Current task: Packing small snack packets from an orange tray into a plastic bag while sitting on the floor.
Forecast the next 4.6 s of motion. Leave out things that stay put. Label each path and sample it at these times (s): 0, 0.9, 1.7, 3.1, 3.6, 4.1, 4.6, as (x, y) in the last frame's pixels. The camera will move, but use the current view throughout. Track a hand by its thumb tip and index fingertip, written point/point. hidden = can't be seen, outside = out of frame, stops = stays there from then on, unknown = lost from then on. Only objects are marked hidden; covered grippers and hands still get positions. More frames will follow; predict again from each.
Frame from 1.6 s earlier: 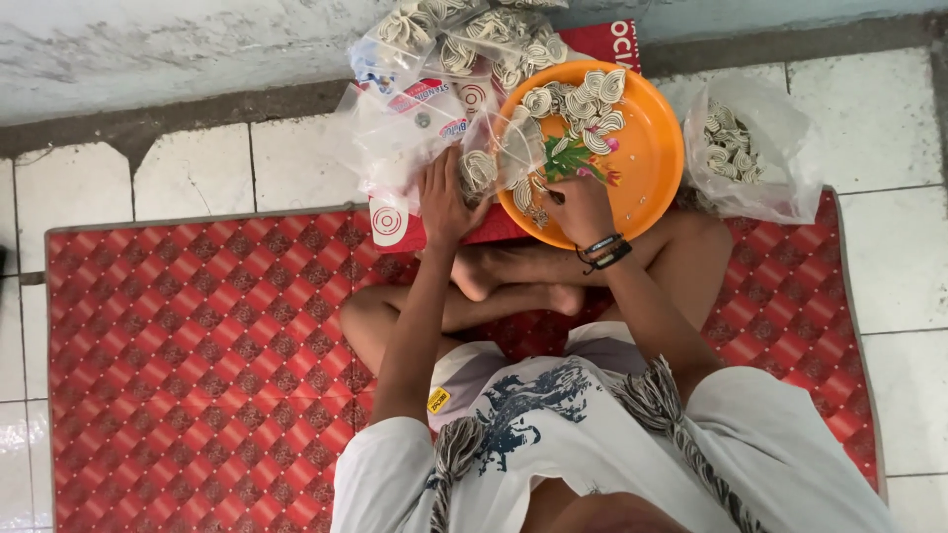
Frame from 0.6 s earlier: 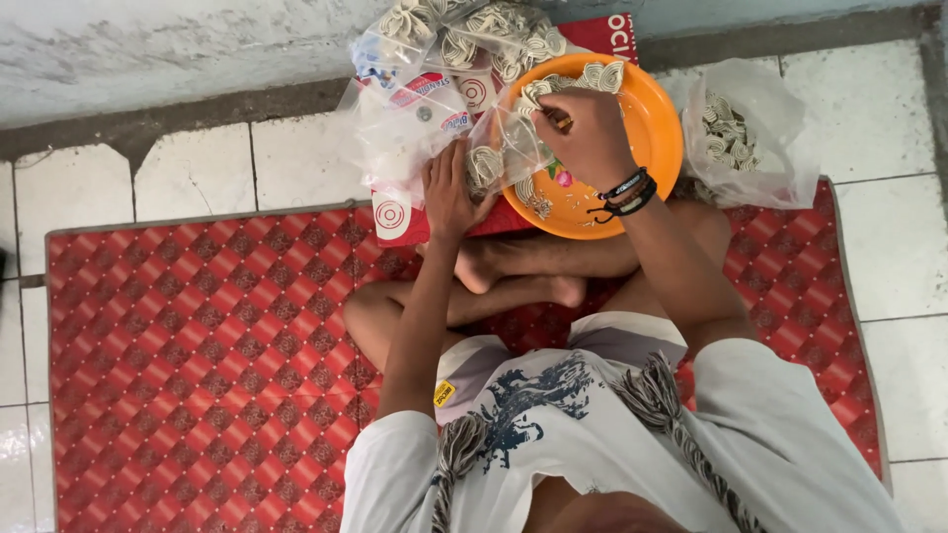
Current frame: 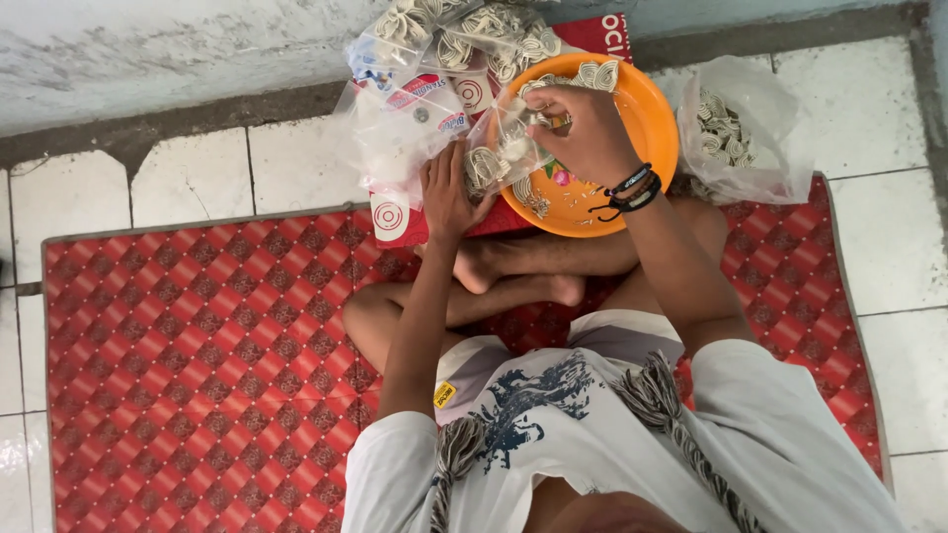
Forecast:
right hand: (534, 131)/(529, 98) (546, 150)/(544, 129) (534, 150)/(526, 126) (542, 203)/(539, 198) (536, 199)/(531, 194) stops

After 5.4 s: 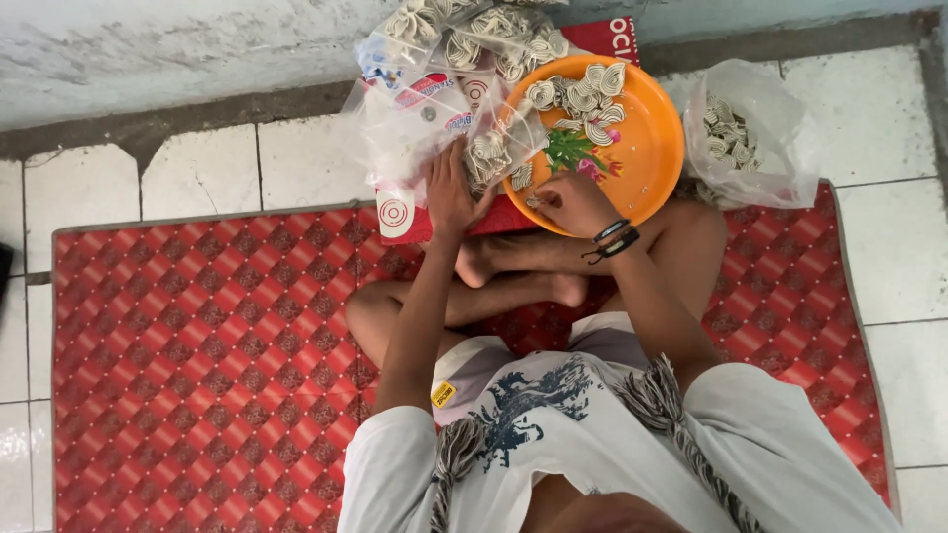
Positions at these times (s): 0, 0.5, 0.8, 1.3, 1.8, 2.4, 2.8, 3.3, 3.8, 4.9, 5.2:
right hand: (542, 203)/(538, 201) (547, 206)/(546, 191) (532, 200)/(526, 187) (527, 195)/(519, 187) (527, 196)/(521, 192) (554, 180)/(549, 180) (548, 205)/(543, 189) (535, 197)/(535, 180) (578, 180)/(579, 169) (530, 193)/(518, 181) (529, 192)/(523, 181)

